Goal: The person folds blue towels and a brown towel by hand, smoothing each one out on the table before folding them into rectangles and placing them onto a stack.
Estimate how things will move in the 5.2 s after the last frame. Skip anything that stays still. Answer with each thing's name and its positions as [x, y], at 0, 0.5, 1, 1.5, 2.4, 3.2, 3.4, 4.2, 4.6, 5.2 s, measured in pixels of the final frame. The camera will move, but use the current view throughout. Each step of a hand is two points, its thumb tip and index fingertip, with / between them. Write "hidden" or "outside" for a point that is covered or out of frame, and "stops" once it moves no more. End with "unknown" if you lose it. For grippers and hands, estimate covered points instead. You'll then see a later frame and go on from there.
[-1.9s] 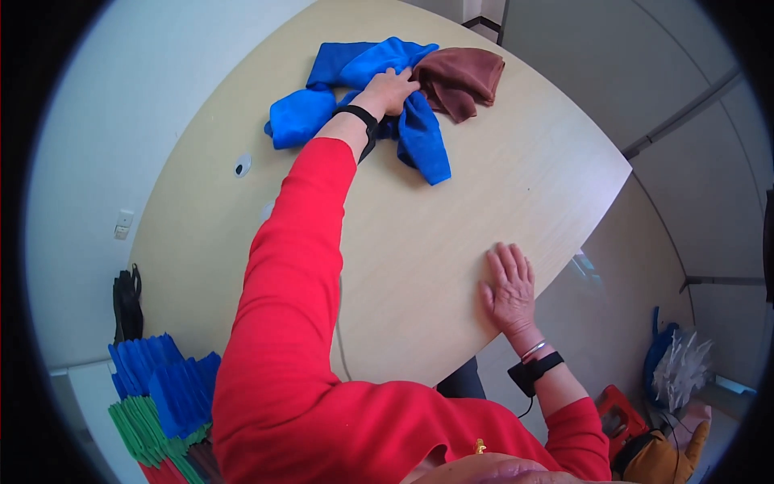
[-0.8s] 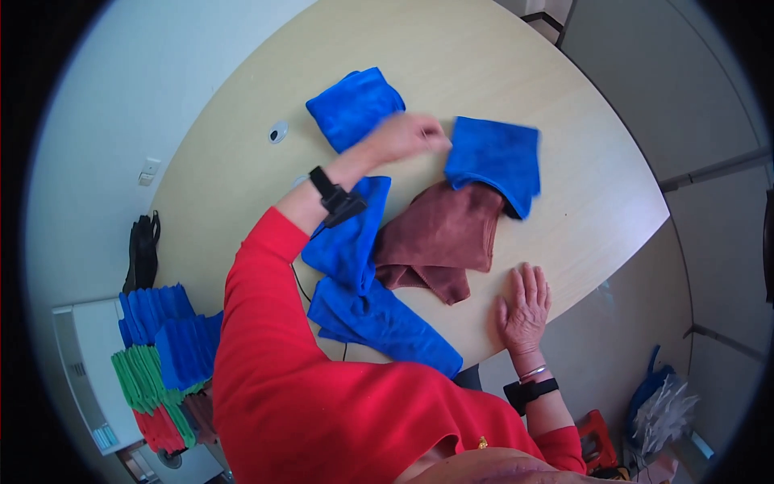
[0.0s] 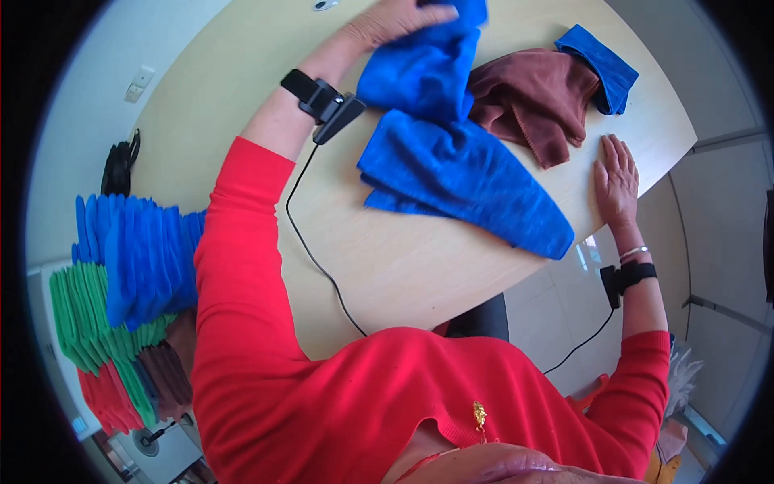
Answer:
blue towel: [460, 179] [460, 179] [460, 179] [460, 179] [454, 177] [408, 275] [416, 292] [411, 292] [326, 344] [345, 272]
blue towel: [438, 27] [471, 81] stops
left hand: outside [379, 253]/[380, 232] [395, 301]/[394, 280] [396, 300]/[395, 282] [393, 293]/[392, 279] [401, 301]/[397, 296] [407, 320]/[409, 318] [324, 260]/[319, 248] [165, 355]/[152, 336] [275, 141]/[268, 130]
right hand: [598, 162]/[605, 137] [583, 156]/[594, 136] [545, 176]/[560, 152] [552, 181]/[564, 153] [527, 208]/[529, 188] [480, 310]/[462, 294] [507, 290]/[484, 269] [506, 294]/[500, 279] [528, 335]/[515, 308] [465, 259]/[460, 257]

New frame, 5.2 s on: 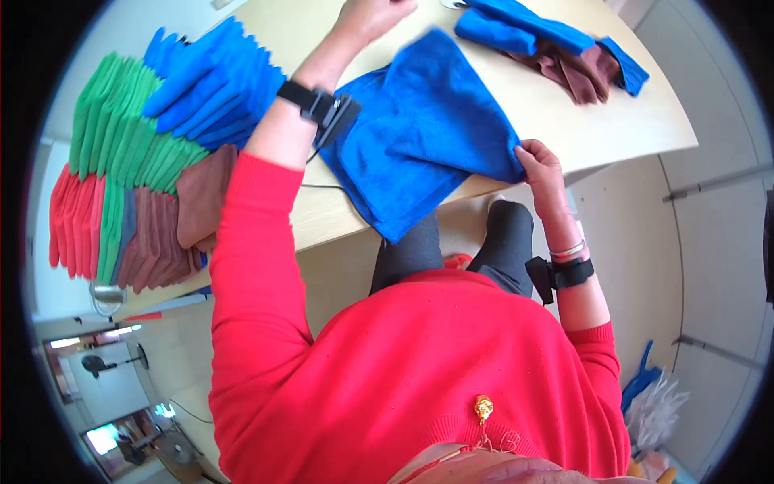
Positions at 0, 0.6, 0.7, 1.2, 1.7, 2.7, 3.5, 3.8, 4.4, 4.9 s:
blue towel: [411, 133] [421, 139] [422, 139] [415, 111] [412, 134] [422, 128] [408, 140] stops
left hand: [414, 9]/[408, 4] [467, 84]/[467, 83] [465, 82]/[464, 81] [586, 161]/[591, 163] [486, 188]/[495, 177] [338, 89]/[337, 88] [324, 161]/[333, 152] [340, 225]/[348, 209] [361, 221]/[361, 212] [384, 191]/[384, 186]
right hand: [516, 143]/[511, 145] [519, 159]/[514, 159] [519, 160]/[514, 159] [522, 149]/[524, 141] [524, 169]/[523, 159] [392, 205]/[389, 197] [389, 211]/[386, 203] [389, 199]/[389, 187] [389, 198]/[390, 184] [403, 174]/[404, 161]

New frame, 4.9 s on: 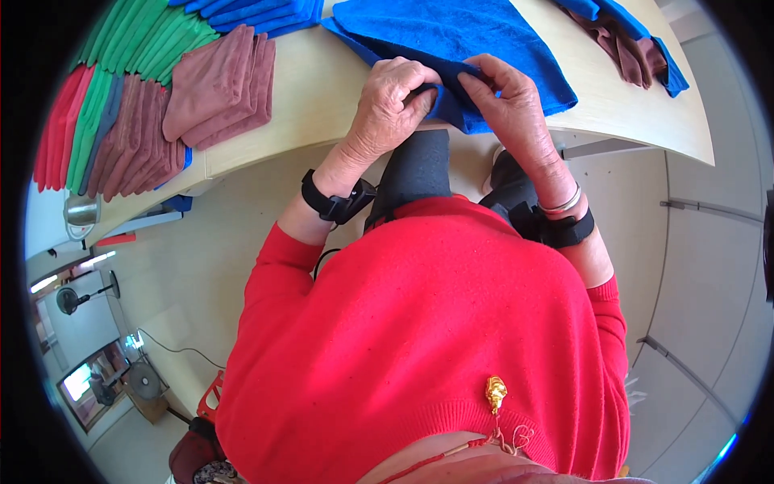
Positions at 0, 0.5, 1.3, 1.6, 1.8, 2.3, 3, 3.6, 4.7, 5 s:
blue towel: [453, 51] [462, 44] [468, 45] [485, 58] [484, 64] [482, 66] [546, 15] outside [468, 67] [459, 66]
left hand: [433, 92]/[437, 84] [464, 80]/[454, 70] [418, 83]/[415, 74] [350, 85]/[349, 79] [352, 100]/[353, 92] [364, 95]/[363, 90] outside unknown
right hand: [462, 78]/[464, 66] [480, 78]/[482, 65] [537, 87]/[535, 74] [592, 123]/[589, 107] [592, 130]/[590, 117] unknown

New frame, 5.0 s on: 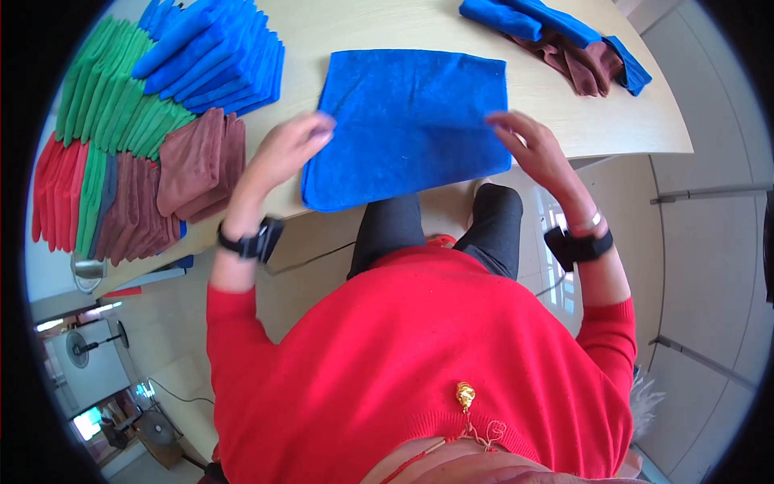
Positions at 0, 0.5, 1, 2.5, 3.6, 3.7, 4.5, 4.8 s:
left hand: [330, 145]/[332, 132] [373, 96]/[362, 65] [414, 77]/[413, 50] [311, 163]/[297, 133] [296, 195]/[299, 180] [295, 196]/[297, 181] [338, 89]/[333, 87] [330, 107]/[319, 93]
right hand: [496, 135]/[488, 124] [454, 86]/[466, 57] [421, 78]/[429, 51] [527, 142]/[533, 111] [495, 193]/[487, 177] [498, 194]/[490, 180] [495, 89]/[502, 95] [503, 111]/[514, 106]

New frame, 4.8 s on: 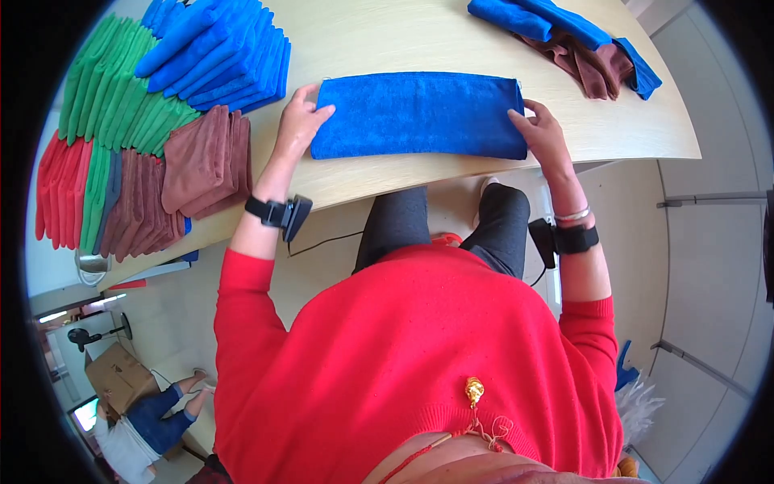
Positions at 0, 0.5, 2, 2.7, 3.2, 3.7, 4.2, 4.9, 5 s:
blue towel: [418, 115] [418, 118] [402, 136] [403, 138] [412, 134] [416, 134] [404, 137] [400, 127] [413, 118]
left hand: [333, 105]/[322, 90] [325, 130]/[304, 109] [315, 169]/[309, 146] [389, 147]/[385, 116] [390, 142]/[379, 112] [380, 143]/[359, 113] [327, 150]/[301, 152] [346, 92]/[354, 85] [389, 77]/[393, 72]
right hand: [510, 110]/[521, 105] [509, 122]/[520, 107] [450, 113]/[461, 83] unknown

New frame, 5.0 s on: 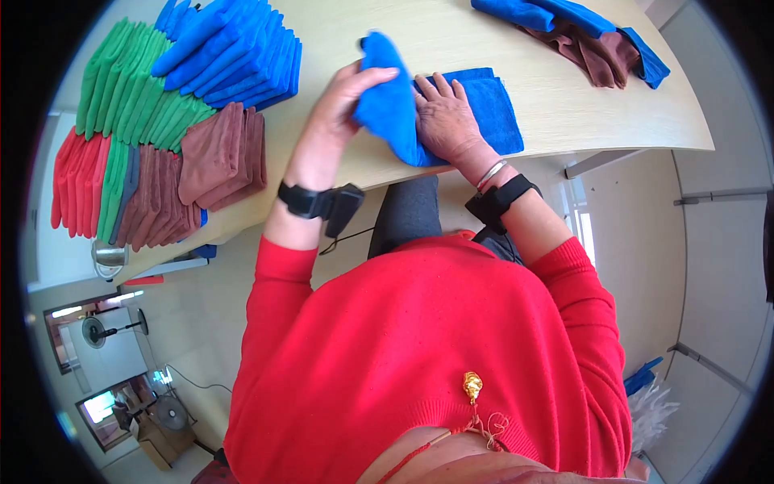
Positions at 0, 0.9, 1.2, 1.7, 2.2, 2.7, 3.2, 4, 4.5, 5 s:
blue towel: [421, 111] [477, 112] [474, 104] [469, 113] [464, 122] [467, 110] [466, 116] [467, 118] [472, 122] [467, 109]
left hand: [393, 70]/[398, 66] [508, 105]/[498, 101] [473, 139]/[465, 98] [461, 154]/[454, 109] [444, 122]/[438, 87] [444, 123]/[435, 90] [440, 153]/[444, 130] [427, 150]/[428, 140] [418, 116]/[417, 90] [419, 103]/[410, 99]
right hand: [412, 109]/[410, 83] [476, 184]/[468, 168] [481, 126]/[478, 103] [489, 93]/[501, 70] [453, 133]/[460, 104] [462, 111]/[464, 83] [461, 123]/[464, 92] [506, 139]/[485, 110] [466, 161]/[478, 118] [504, 147]/[489, 117]

